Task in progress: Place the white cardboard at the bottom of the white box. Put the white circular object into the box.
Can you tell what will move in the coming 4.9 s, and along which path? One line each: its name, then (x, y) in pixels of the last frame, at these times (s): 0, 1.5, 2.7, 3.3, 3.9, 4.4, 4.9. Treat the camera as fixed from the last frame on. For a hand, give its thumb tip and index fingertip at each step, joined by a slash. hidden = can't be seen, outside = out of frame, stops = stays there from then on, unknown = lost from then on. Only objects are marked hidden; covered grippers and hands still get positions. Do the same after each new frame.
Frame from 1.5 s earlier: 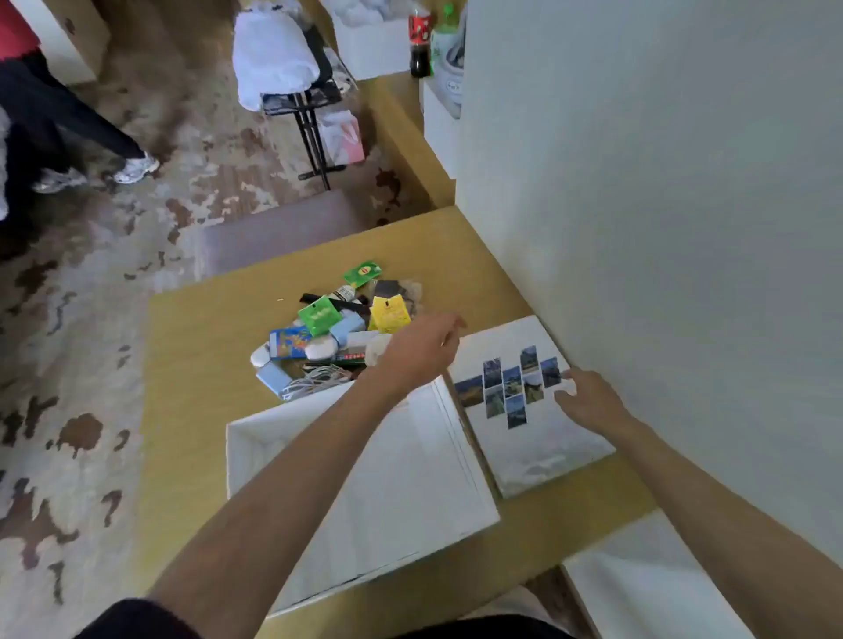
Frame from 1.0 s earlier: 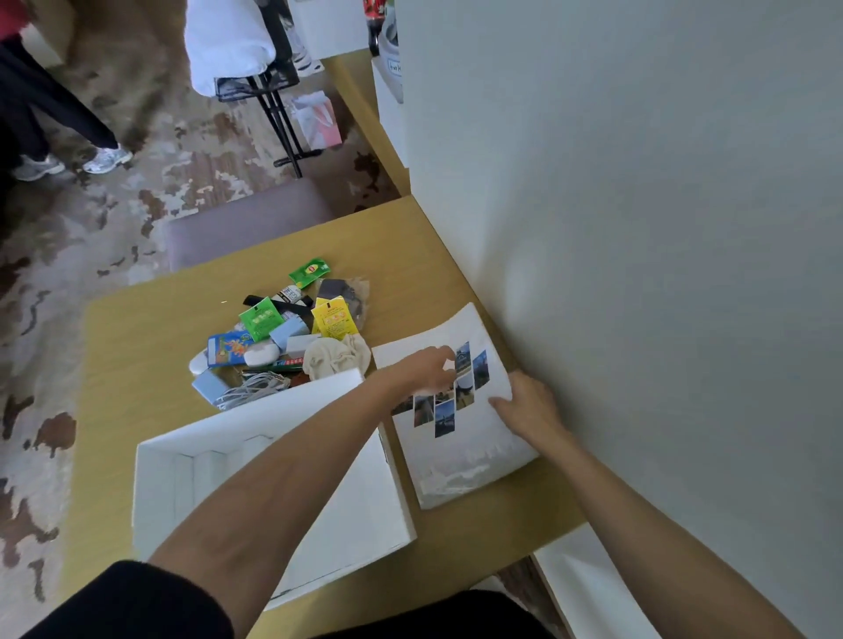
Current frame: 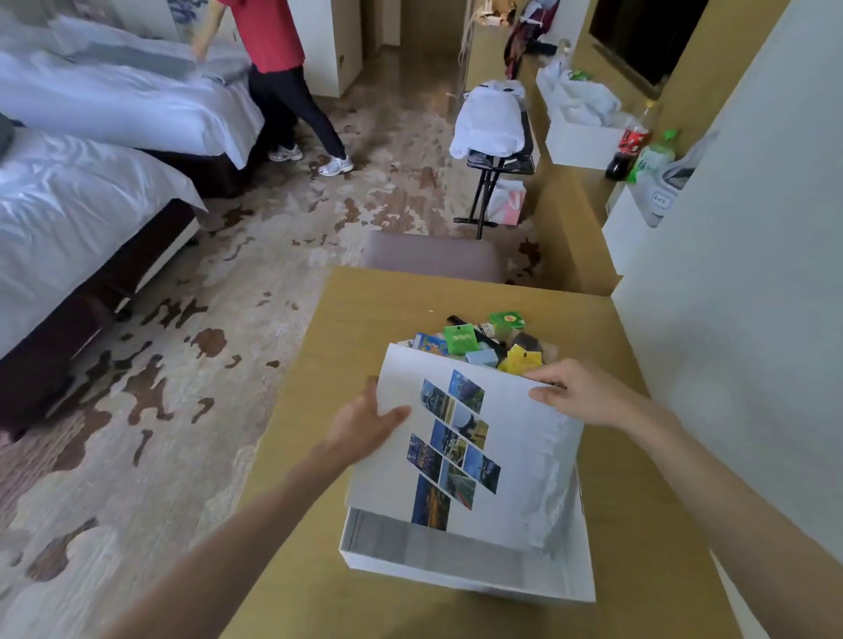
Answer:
white cardboard with photo print: (468, 451) (457, 505) (459, 512) stops
white round pad with bear face: (533, 401) (533, 401) (511, 397) (597, 387) (632, 398) (526, 370) (422, 420)
cream round fabric piece: (517, 396) (517, 396) (517, 396) (534, 404) (562, 381) (499, 354) hidden
left hand: (407, 405)/(385, 390) (426, 475)/(445, 438) (464, 366)/(465, 376) (528, 394)/(549, 384) (544, 365)/(533, 366) (470, 335)/(481, 346) (396, 421)/(385, 390)
right hand: (529, 392)/(513, 384) (484, 488)/(476, 449) (508, 403)/(511, 389) (610, 383)/(611, 383) (646, 393)/(642, 393) (534, 362)/(516, 351) (428, 401)/(417, 399)

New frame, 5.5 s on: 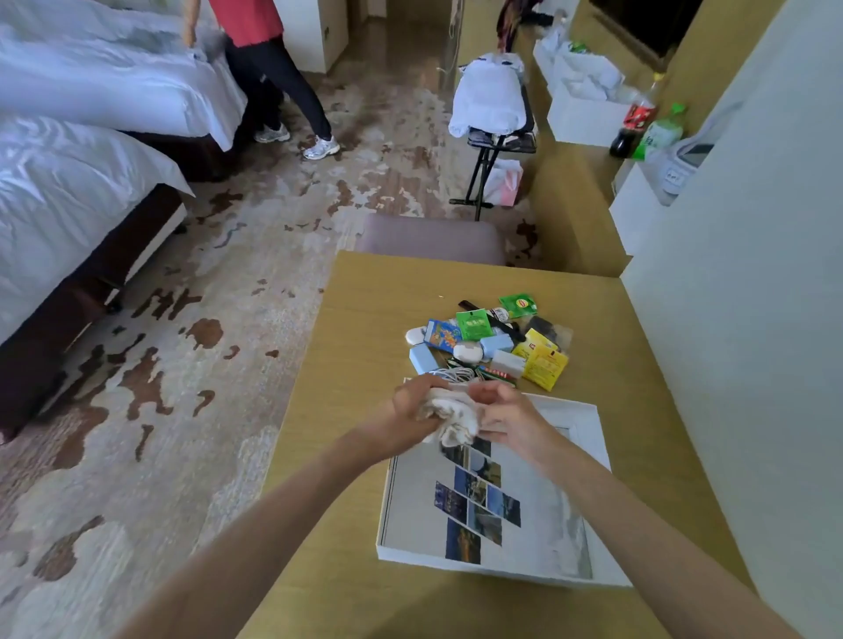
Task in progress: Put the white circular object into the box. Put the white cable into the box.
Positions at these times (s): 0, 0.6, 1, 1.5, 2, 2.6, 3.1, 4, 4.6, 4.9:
white round pad with bear face: (450, 416) (447, 426) (430, 430) (428, 430) (425, 436) (432, 429) stops
coiled white cable: (454, 375) (454, 375) (454, 375) (454, 375) (454, 375) (454, 375) (454, 377) (525, 332) (579, 351) (566, 357)
coiled white cable: (444, 383) (444, 383) (444, 383) (444, 383) (444, 383) (444, 383) (444, 383) (465, 372) (451, 365) (462, 326)
left hand: (443, 418)/(446, 393) (416, 430)/(436, 402) (407, 430)/(409, 389) (400, 436)/(413, 385) (400, 435)/(420, 384) (402, 380)/(408, 360) (420, 350)/(430, 352) (466, 374)/(461, 366) (463, 354)/(458, 354) (459, 311)/(460, 314)
right hand: (476, 416)/(464, 394) (461, 429)/(458, 408) (444, 425)/(447, 413) (456, 453)/(433, 413) (444, 460)/(418, 419) (462, 398)/(454, 386) (472, 385)/(456, 377) (525, 343)/(516, 344) (606, 344)/(566, 351) (577, 341)/(552, 356)

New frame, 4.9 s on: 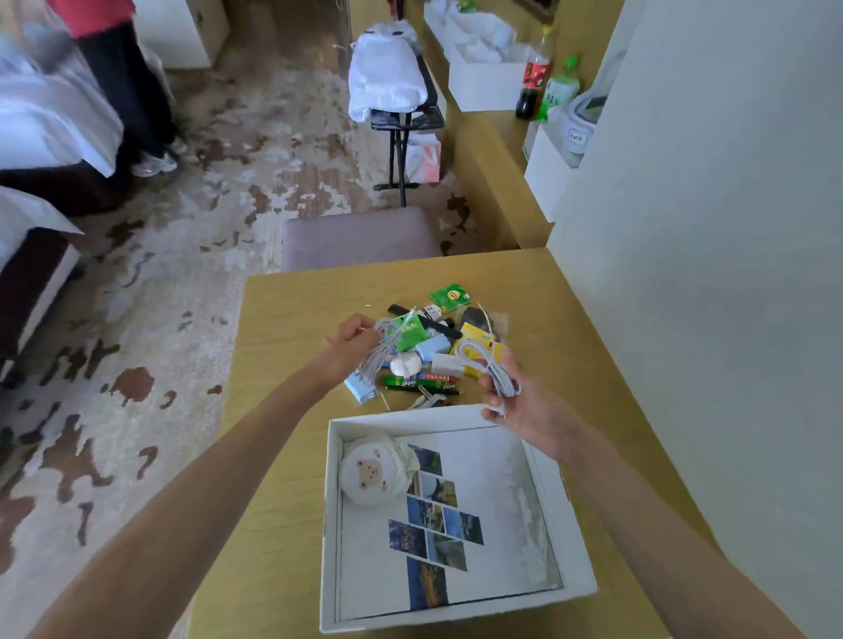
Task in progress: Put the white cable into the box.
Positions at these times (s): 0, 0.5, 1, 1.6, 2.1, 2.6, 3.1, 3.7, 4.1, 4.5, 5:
coiled white cable: (490, 369) (464, 436) (472, 446) (498, 467) (505, 459) (509, 439) (497, 449) (496, 459) (495, 458) (489, 456) (490, 450)
coiled white cable: (381, 350) (386, 425) (416, 488) (482, 466) (492, 467) (495, 447) (484, 456) (481, 459) (478, 461) (477, 460) (482, 452)
left hand: (376, 332)/(378, 335) (378, 399)/(396, 414) (433, 483)/(427, 456) (484, 484)/(477, 460) (487, 479)/(491, 474) (469, 474)/(504, 458) (456, 462)/(491, 447) (442, 465)/(481, 456) (443, 469)/(477, 458) (450, 469)/(477, 457) (452, 470)/(473, 459)
right hand: (500, 349)/(478, 367) (460, 439)/(457, 447) (484, 435)/(484, 433) (509, 421)/(512, 415) (533, 433)/(527, 427) (531, 435)/(522, 420) (491, 436)/(498, 435) (501, 431)/(497, 404) (518, 432)/(513, 416) (498, 464)/(502, 453) (515, 445)/(504, 436)

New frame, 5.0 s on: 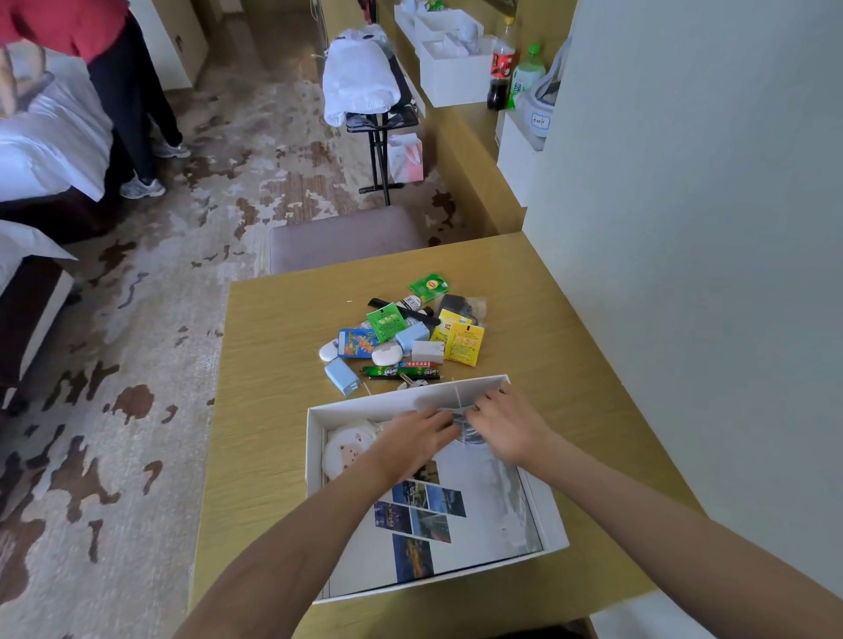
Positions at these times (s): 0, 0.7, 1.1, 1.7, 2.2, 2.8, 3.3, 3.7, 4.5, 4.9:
small bundled white cable: hidden hidden hidden (382, 410) (366, 389) (311, 413) (330, 433) (391, 452) (469, 461) (466, 455)
brown key fob with keys: hidden hidden (413, 384) (419, 390) (427, 386) (395, 346) (415, 459) (418, 484) stops
left hand: (431, 449)/(450, 436) (388, 405)/(403, 396) (350, 357)/(360, 359) (386, 402)/(379, 398) (369, 380)/(363, 382) (304, 386)/(331, 392) (326, 437)/(347, 446) (386, 454)/(396, 445) (449, 478)/(450, 456) (445, 465)/(434, 452)
right hand: (489, 419)/(480, 412) (473, 370)/(473, 374) (432, 352)/(422, 354) (430, 394)/(420, 383) (439, 394)/(434, 386) (401, 360)/(391, 351) (406, 479)/(414, 470) (449, 460)/(434, 424) (512, 453)/(501, 442) (510, 462)/(512, 455)

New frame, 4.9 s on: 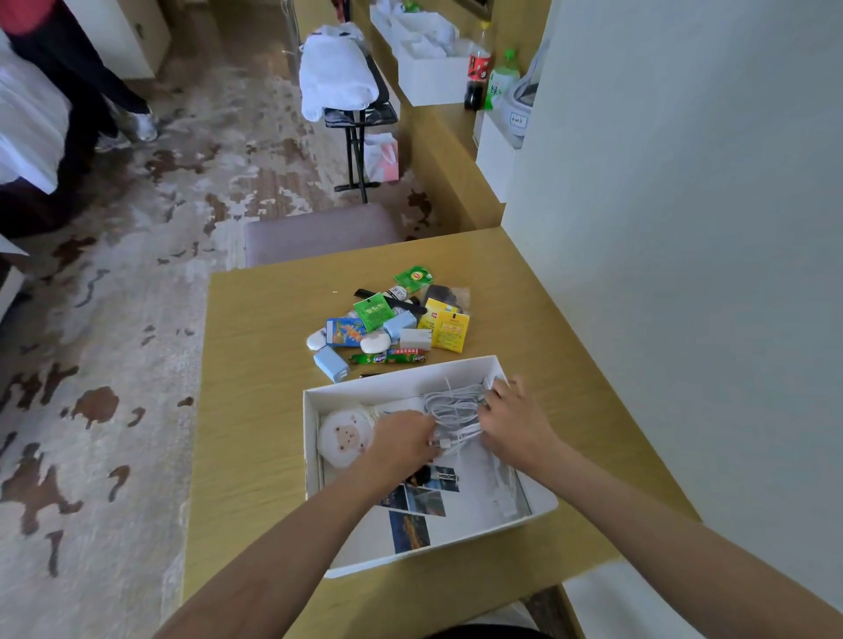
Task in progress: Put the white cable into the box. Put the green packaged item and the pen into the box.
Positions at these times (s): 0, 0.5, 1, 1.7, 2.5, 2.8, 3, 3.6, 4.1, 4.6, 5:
long green snack packet: (387, 357) (387, 357) (387, 357) (379, 359) (451, 328) (472, 300) (446, 326) (406, 501) (422, 488) stops
black pen: (374, 374) (374, 374) (374, 374) (374, 374) (405, 371) (402, 307) (377, 329) (362, 418) (428, 471) (409, 481) (409, 481)
left hand: (439, 442)/(427, 432) (432, 430)/(430, 431) (357, 380)/(362, 372) (346, 350)/(352, 347) (388, 370)/(381, 366) (387, 326)/(382, 324) (377, 344)/(372, 336) (345, 449)/(345, 441) (398, 470)/(402, 461) (388, 393)/(385, 399) (325, 346)/(335, 345)
right hand: (501, 436)/(503, 431) (501, 408)/(487, 410) (446, 341)/(439, 342) (403, 350)/(398, 349) (459, 348)/(463, 341) (474, 322)/(479, 312) (454, 348)/(452, 341) (439, 489)/(433, 480) (457, 446)/(461, 446) (432, 366)/(428, 359) (401, 340)/(397, 340)

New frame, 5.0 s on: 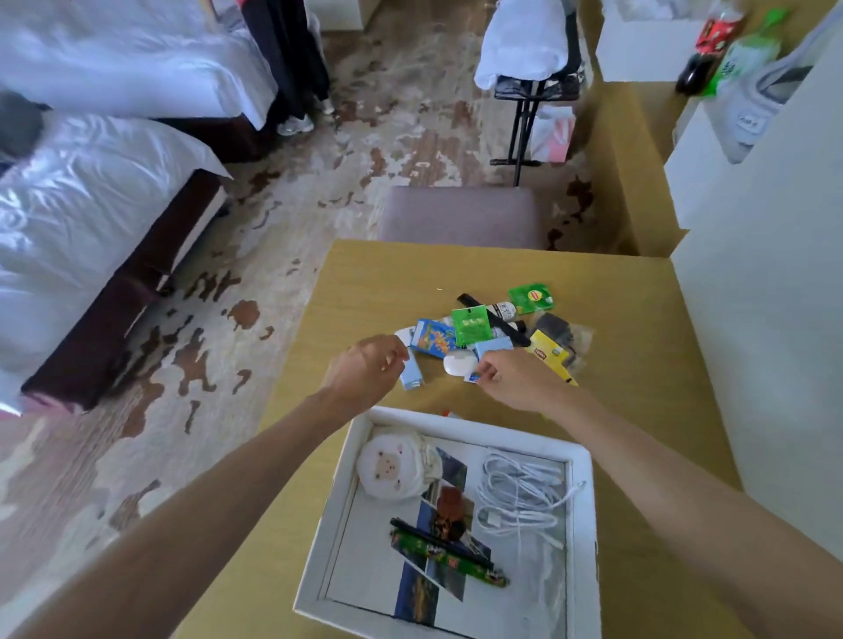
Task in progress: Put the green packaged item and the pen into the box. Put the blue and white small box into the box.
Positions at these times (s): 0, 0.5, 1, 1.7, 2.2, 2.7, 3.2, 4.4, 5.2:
light blue small box: (410, 372) (411, 380) (407, 357) (392, 508) (391, 571) (375, 572) (359, 572) stops
small red and white toothpaste tube: (482, 383) (475, 382) (475, 383) (485, 481) (454, 542) (446, 537) (458, 553) stops
white charger block: (507, 371) (507, 371) (507, 371) (507, 371) (507, 371) (507, 371) (507, 371) (555, 383) (487, 469)
light blue small box: (493, 347) (493, 347) (493, 347) (493, 347) (493, 347) (493, 347) (493, 347) (507, 353) (406, 442)
left hand: (395, 360)/(406, 362) (394, 365)/(414, 359) (401, 371)/(398, 344) (399, 535)/(396, 483) (379, 591)/(396, 549) (345, 566)/(371, 541) (382, 431)/(393, 424) (505, 359)/(500, 338) (405, 450)/(408, 431)
right hand: (483, 376)/(480, 374) (493, 380)/(484, 371) (483, 382)/(486, 384) (476, 490)/(484, 510) (452, 556)/(469, 562) (443, 546)/(454, 553) (466, 502)/(470, 504) (550, 386)/(554, 380) (476, 483)/(475, 452)

